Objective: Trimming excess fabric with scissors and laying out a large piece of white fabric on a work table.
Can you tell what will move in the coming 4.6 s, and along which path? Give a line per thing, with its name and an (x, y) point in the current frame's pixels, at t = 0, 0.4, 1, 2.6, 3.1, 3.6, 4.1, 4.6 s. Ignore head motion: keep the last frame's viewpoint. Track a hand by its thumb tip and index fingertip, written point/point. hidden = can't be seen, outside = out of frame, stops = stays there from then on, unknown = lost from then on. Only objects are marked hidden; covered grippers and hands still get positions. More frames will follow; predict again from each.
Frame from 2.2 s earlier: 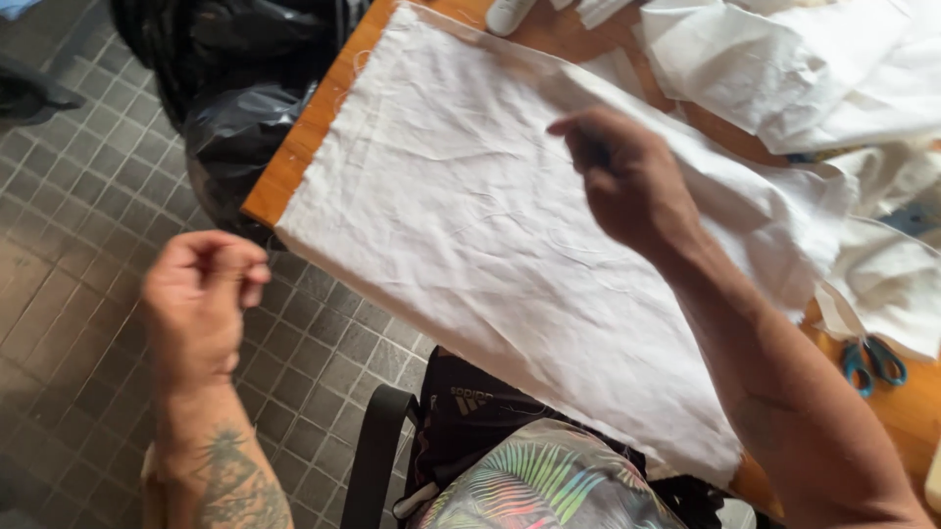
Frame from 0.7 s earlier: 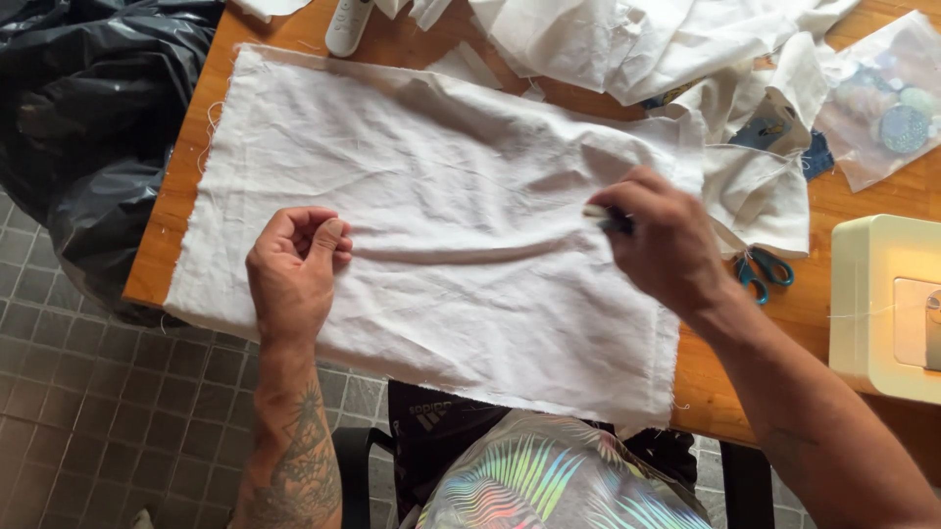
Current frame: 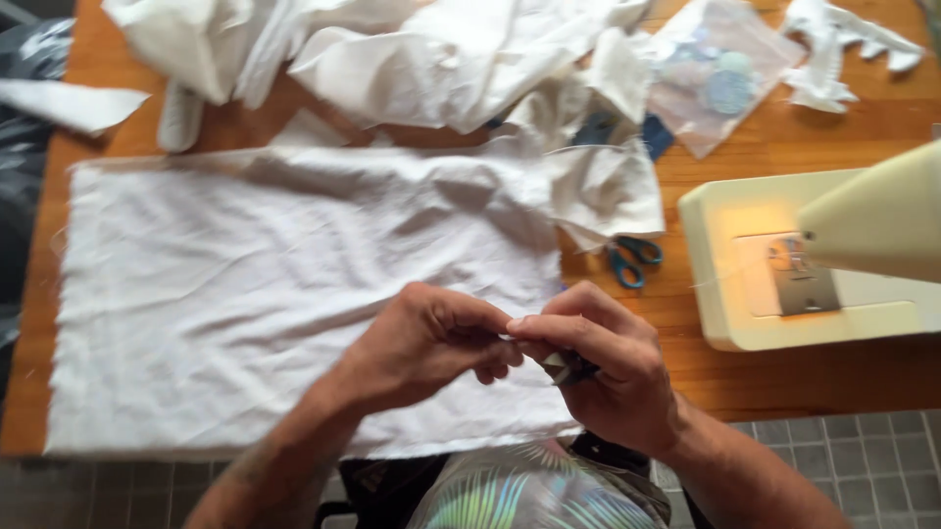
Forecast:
large white fabric sheet: (309, 301) (309, 301) (309, 301) (309, 301) (309, 301) (309, 301) (329, 310) (333, 306)
small black thread snips: (568, 367) (664, 374) (700, 420) hidden hidden hidden (552, 369) hidden
crumpled off-white fabric scrap: (603, 154) (603, 154) (603, 154) outside outside stops
left hand: (518, 350)/(526, 344) (660, 71)/(677, 84) (656, 106)/(648, 130) (628, 31)/outside (757, 75)/(722, 71) (618, 52)/(640, 10) (390, 327)/(342, 240) (397, 361)/(357, 276)
right hand: (547, 343)/(519, 325) (636, 348)/(627, 328) (677, 392)/(678, 373) unknown

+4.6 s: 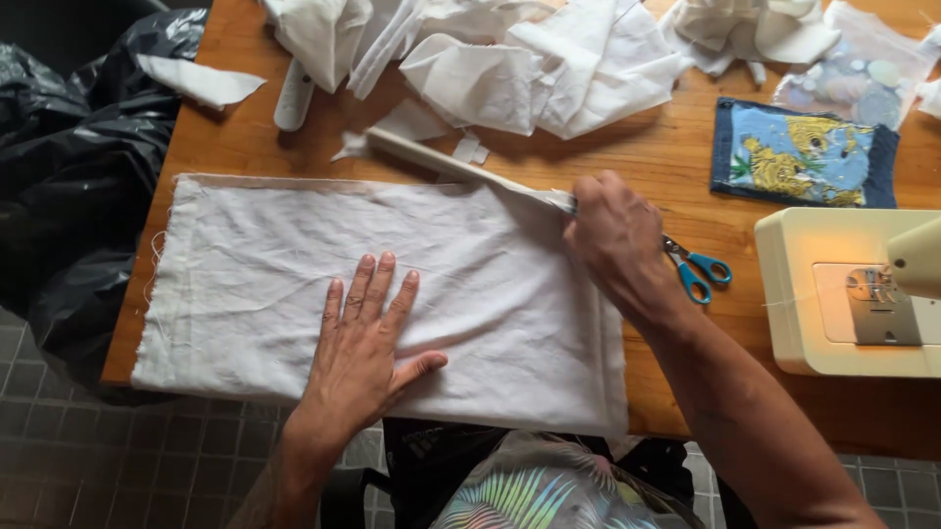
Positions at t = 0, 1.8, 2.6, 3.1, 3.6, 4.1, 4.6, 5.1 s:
large white fabric sheet: (385, 301) (419, 260) stops
small white fabric rectangle: hidden (577, 13) (436, 361) (452, 340) (456, 336) (447, 342) (406, 347) (426, 349)
small black thread snips: hidden hidden (612, 265) (527, 326) (579, 305) (496, 279) (436, 254) (340, 247)
left hand: (444, 359)/(414, 273) outside (321, 284)/(317, 289) (432, 370)/(394, 302) (441, 393)/(380, 288) (447, 396)/(374, 290) (359, 360)/(294, 281) (368, 362)/(268, 283)
right hand: (583, 217)/(588, 217) outside (597, 292)/(588, 267) (518, 337)/(509, 319) (553, 308)/(552, 300) (487, 280)/(483, 276) (436, 258)/(425, 254) (345, 244)/(341, 247)

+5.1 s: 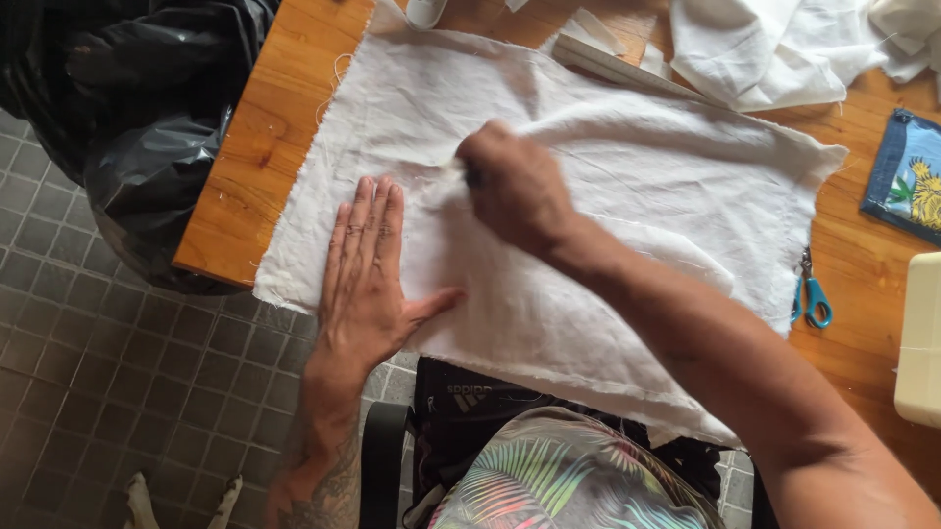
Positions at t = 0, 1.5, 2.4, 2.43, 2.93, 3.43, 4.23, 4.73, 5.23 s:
small white fabric rectangle: (537, 301) (544, 304) (534, 286) (535, 285) (543, 299) (473, 275) (533, 265) (606, 232) (565, 266)
small black thread snips: (465, 170) (481, 205) outside outside outside (893, 236) (746, 268) (867, 365) (755, 407)
left hand: (469, 298)/(392, 187) (469, 297)/(411, 196) (465, 295)/(413, 194) (465, 295)/(413, 194) (456, 278)/(445, 273) (389, 262)/(357, 243) (422, 200)/(403, 204) (478, 261)/(472, 262) (434, 315)/(446, 304)
right hand: (470, 168)/(465, 170) (509, 203)/(489, 195) (926, 131)/(904, 136) (940, 120)/(916, 127) outside outside/(933, 163) (706, 255)/(728, 257) (831, 329)/(811, 329) (761, 407)/(729, 383)

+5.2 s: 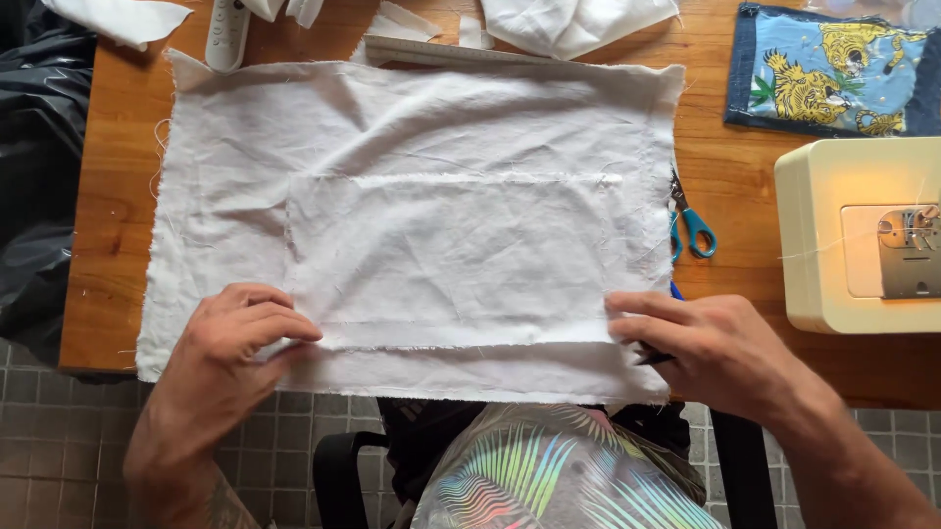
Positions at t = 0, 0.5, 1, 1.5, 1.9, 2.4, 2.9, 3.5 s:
large white fabric sheet: (412, 220) (412, 220) (412, 220) (412, 220) (412, 220) (412, 220) (412, 220) (428, 241)
small white fabric rectangle: (453, 262) (451, 261) (443, 265) (443, 265) (443, 265) (443, 265) (443, 265) (476, 257)
small black thread snips: (654, 356) (618, 348) (714, 284) (652, 260) (679, 232) (647, 231) (710, 121) hidden
left hand: (313, 351)/(317, 339) (455, 301)/(455, 307) (351, 253)/(345, 255) (312, 241)/(307, 237) (421, 292)/(375, 210) (410, 290)/(365, 210) (410, 292)/(365, 211) (386, 255)/(369, 247)
right hand: (665, 352)/(621, 339) (614, 351)/(587, 321) (682, 280)/(686, 267) (638, 275)/(638, 245) (693, 237)/(694, 244) (660, 237)/(669, 238) (724, 140)/(738, 127) (584, 185)/(611, 138)

